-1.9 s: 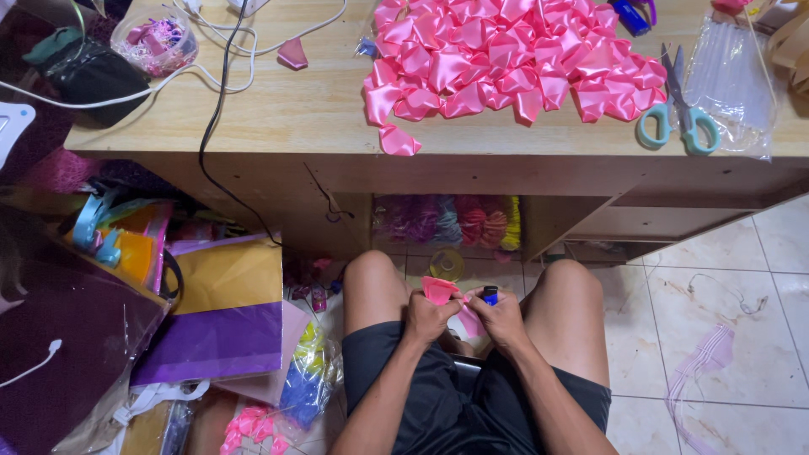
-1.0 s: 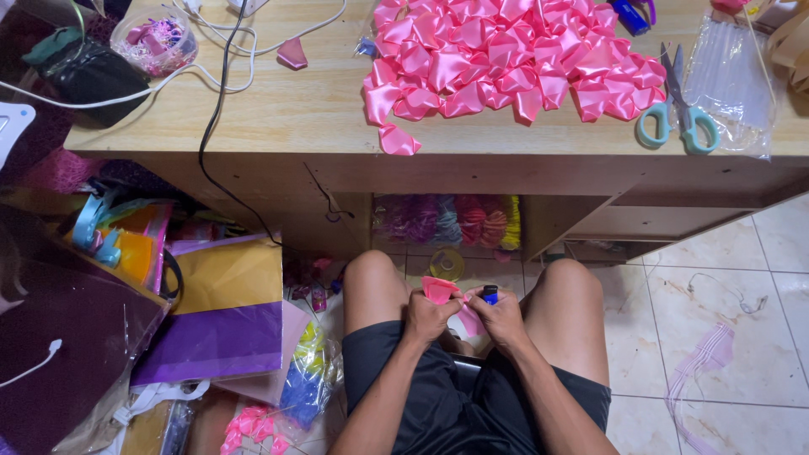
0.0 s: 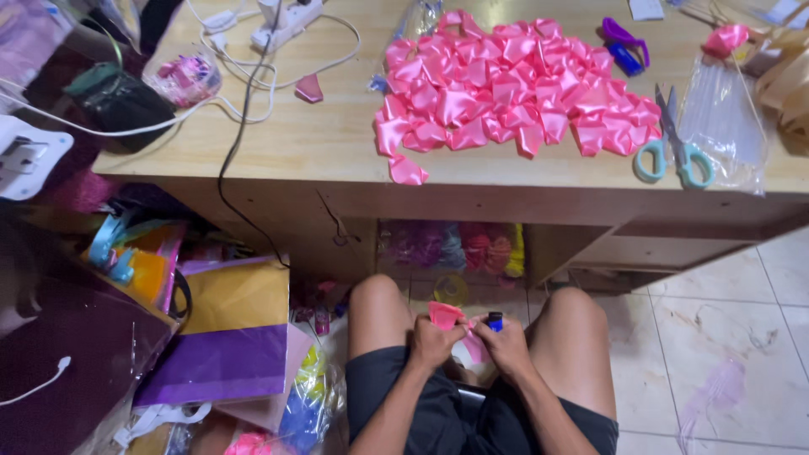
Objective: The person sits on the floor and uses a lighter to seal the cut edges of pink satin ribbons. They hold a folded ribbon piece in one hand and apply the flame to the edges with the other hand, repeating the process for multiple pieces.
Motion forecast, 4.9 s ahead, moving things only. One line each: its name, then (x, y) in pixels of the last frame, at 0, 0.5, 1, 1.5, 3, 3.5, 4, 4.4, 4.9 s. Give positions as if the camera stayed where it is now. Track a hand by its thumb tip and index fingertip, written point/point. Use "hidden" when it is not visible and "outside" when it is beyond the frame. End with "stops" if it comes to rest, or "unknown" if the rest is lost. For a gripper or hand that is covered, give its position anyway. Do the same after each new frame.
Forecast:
right hand: (472, 324)/(470, 324) (471, 325)/(470, 325) (467, 321)/(470, 322) (474, 318)/(475, 325) (490, 303)/(481, 311) (491, 301)/(476, 320) (482, 307)/(478, 328) (483, 312)/(479, 335) (480, 315)/(478, 335)

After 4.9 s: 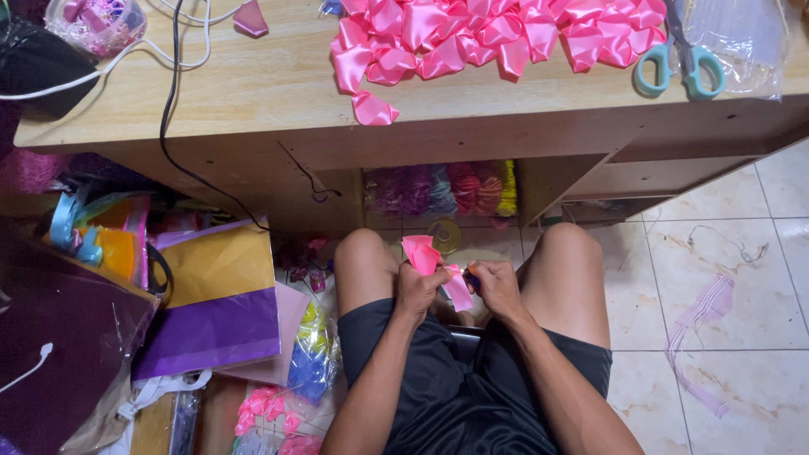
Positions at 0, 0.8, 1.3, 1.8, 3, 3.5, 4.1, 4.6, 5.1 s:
blue lighter: (473, 278) (472, 274) (479, 267) (479, 266) (487, 264) (485, 266) (485, 266) (481, 270) (485, 264)
pink satin ribbon piece: (458, 288) (458, 290) (460, 291) (458, 289) (447, 248) (444, 251) (449, 254) stops
right hand: (468, 262)/(467, 283) (472, 256)/(465, 279) (460, 271)/(463, 276) (458, 267)/(463, 274) (459, 262)/(467, 257) (456, 262)/(461, 258) (461, 263)/(462, 266) (450, 272)/(453, 266) (459, 268)/(465, 262)

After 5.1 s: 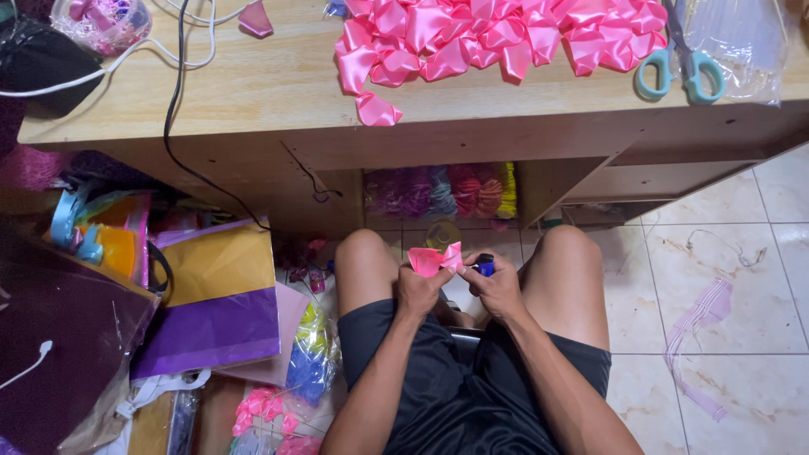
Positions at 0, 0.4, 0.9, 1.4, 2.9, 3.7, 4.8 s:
blue lighter: (485, 265) (487, 263) (478, 274) (475, 276) (475, 274) (482, 266) (573, 157)
left hand: (454, 271)/(439, 271) (452, 270)/(439, 264) (449, 269)/(436, 264) (455, 269)/(442, 263) (456, 274)/(444, 260) (454, 280)/(444, 269) (432, 263)/(441, 258)
right hand: (459, 269)/(466, 263) (467, 260)/(470, 258) (472, 256)/(458, 265) (472, 260)/(465, 280) (473, 256)/(464, 277) (464, 267)/(469, 274) (557, 135)/(537, 128)

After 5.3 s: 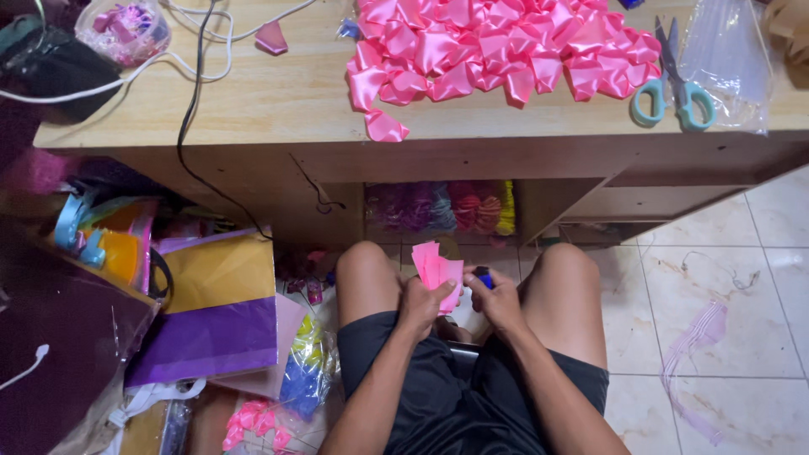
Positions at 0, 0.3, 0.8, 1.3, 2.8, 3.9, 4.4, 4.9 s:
blue lighter: (485, 278) (486, 278) (483, 277) (483, 278) (483, 279) (473, 292) stops
pink satin ribbon piece: (451, 283) (458, 283) (461, 295) (461, 300) (465, 305) stops
right hand: (464, 274)/(464, 271) (464, 277)/(470, 285) (463, 277)/(469, 281) (462, 282)/(464, 284) (460, 283)/(462, 283) (470, 279)/(466, 303) stops

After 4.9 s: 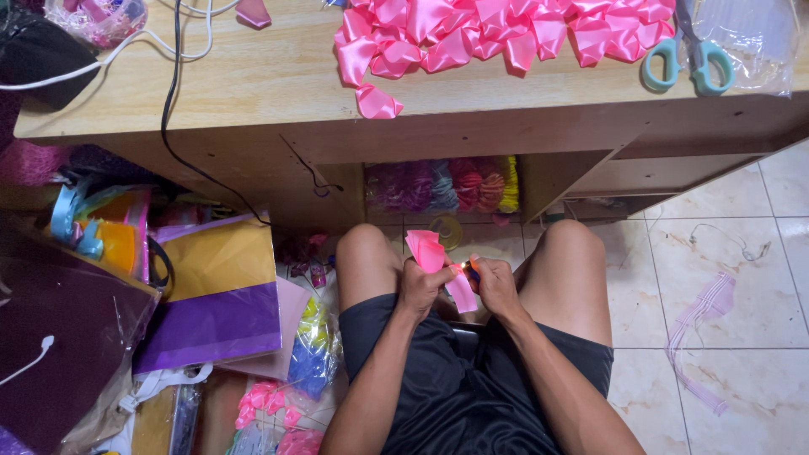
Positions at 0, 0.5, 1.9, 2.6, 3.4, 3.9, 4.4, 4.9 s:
pink satin ribbon piece: (461, 291) (463, 288) (447, 246) stops
left hand: (457, 269)/(451, 263) (457, 275)/(452, 269) (445, 262)/(433, 262) (449, 265)/(439, 265) (451, 266)/(440, 270) (450, 266)/(439, 268) (448, 263)/(438, 263) (452, 263)/(440, 260)
right hand: (472, 256)/(470, 283) (462, 266)/(466, 273) (456, 264)/(460, 259) (458, 262)/(463, 258) (459, 263)/(464, 263) stops

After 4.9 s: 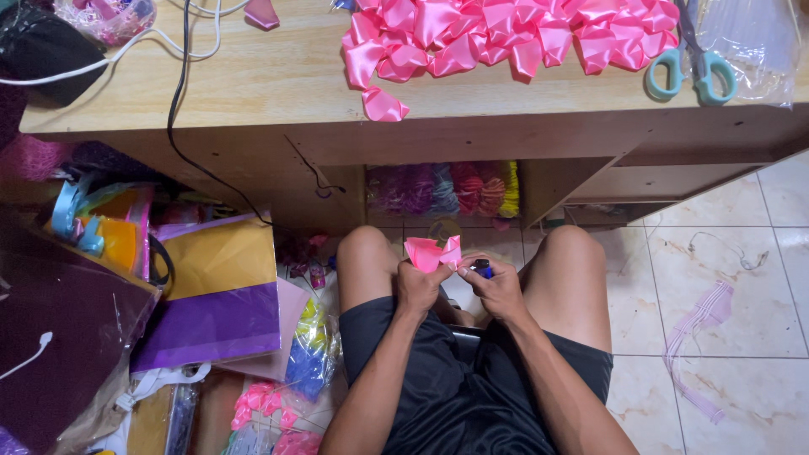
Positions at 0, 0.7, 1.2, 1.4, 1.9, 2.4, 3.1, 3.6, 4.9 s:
right hand: (458, 270)/(460, 268) (461, 270)/(477, 262) (461, 270)/(473, 266) (473, 255)/(472, 267) (479, 256)/(468, 278) (477, 260)/(467, 280) (476, 263)/(466, 280) (472, 263)/(466, 287) (465, 261)/(466, 268)

